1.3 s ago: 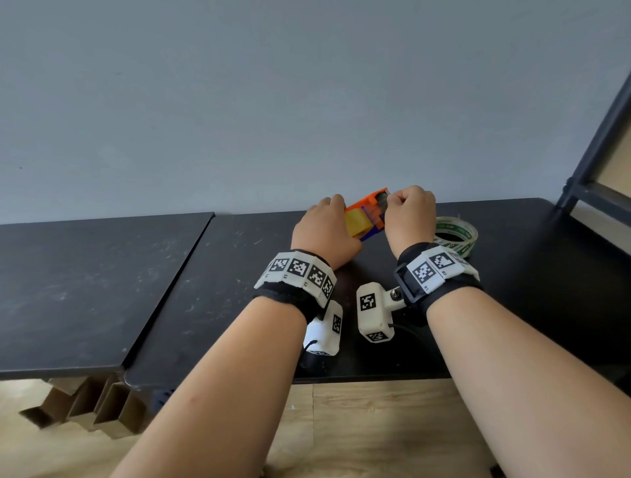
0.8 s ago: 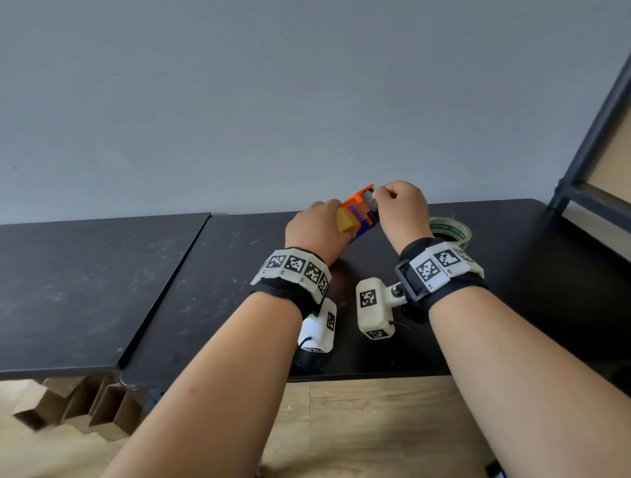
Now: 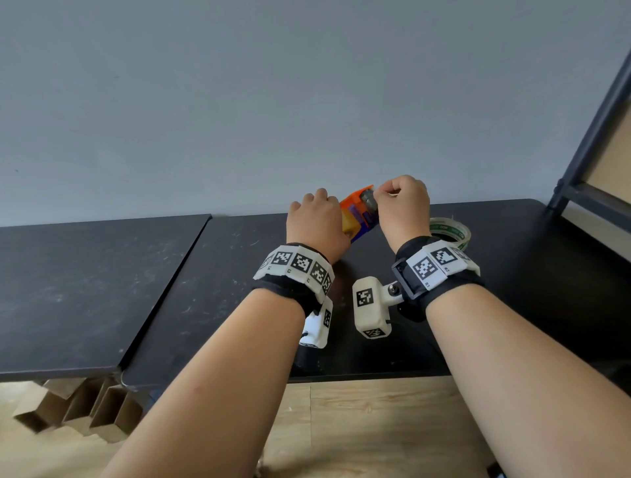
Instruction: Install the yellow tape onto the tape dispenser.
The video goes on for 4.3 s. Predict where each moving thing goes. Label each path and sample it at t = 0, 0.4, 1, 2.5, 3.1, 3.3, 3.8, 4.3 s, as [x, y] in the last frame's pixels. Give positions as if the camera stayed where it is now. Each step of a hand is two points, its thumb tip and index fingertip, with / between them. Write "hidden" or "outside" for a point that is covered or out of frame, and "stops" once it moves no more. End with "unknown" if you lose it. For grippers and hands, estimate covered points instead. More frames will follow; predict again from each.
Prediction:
orange and blue tape dispenser with yellow tape roll: [355, 215] [356, 215] [355, 215] [333, 224] [344, 231] [349, 229] [350, 225] [345, 220]
left hand: [345, 227]/[331, 211] [345, 228]/[329, 215] [348, 226]/[328, 213] [337, 229]/[327, 213] [338, 222]/[347, 203] [339, 229]/[346, 193] [354, 192]/[357, 167] [334, 167]/[337, 167]
right hand: [385, 188]/[381, 190] [394, 189]/[389, 186] [392, 187]/[387, 184] [384, 210]/[376, 197] [377, 245]/[355, 240] [367, 253]/[355, 237] [365, 250]/[366, 239] [337, 214]/[338, 224]

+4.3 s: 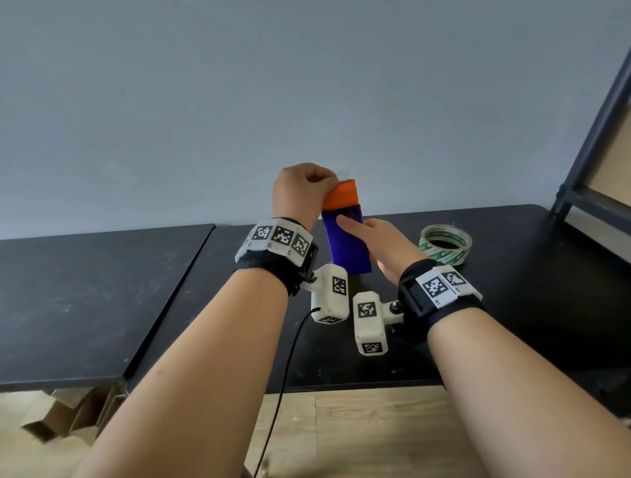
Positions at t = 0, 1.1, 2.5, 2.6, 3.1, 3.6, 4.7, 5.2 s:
orange and blue tape dispenser with yellow tape roll: [345, 229] [351, 237] [336, 221] [331, 224] [328, 244] [342, 244] stops
small piece of clear tape: hidden hidden [295, 184] [291, 187] [282, 205] [331, 214] [441, 242] [444, 246]
left hand: [333, 177]/[336, 177] [322, 176]/[325, 179] [287, 180]/[291, 184] [284, 184]/[288, 187] [280, 199]/[282, 205] [324, 208]/[329, 216] [431, 238]/[445, 245] [439, 245]/[437, 244]
right hand: [337, 223]/[339, 233] [345, 205]/[355, 236] [339, 233]/[342, 229] [339, 241]/[340, 234] [325, 254]/[339, 236] [331, 210]/[329, 209] [443, 240]/[451, 250] [449, 242]/[463, 241]

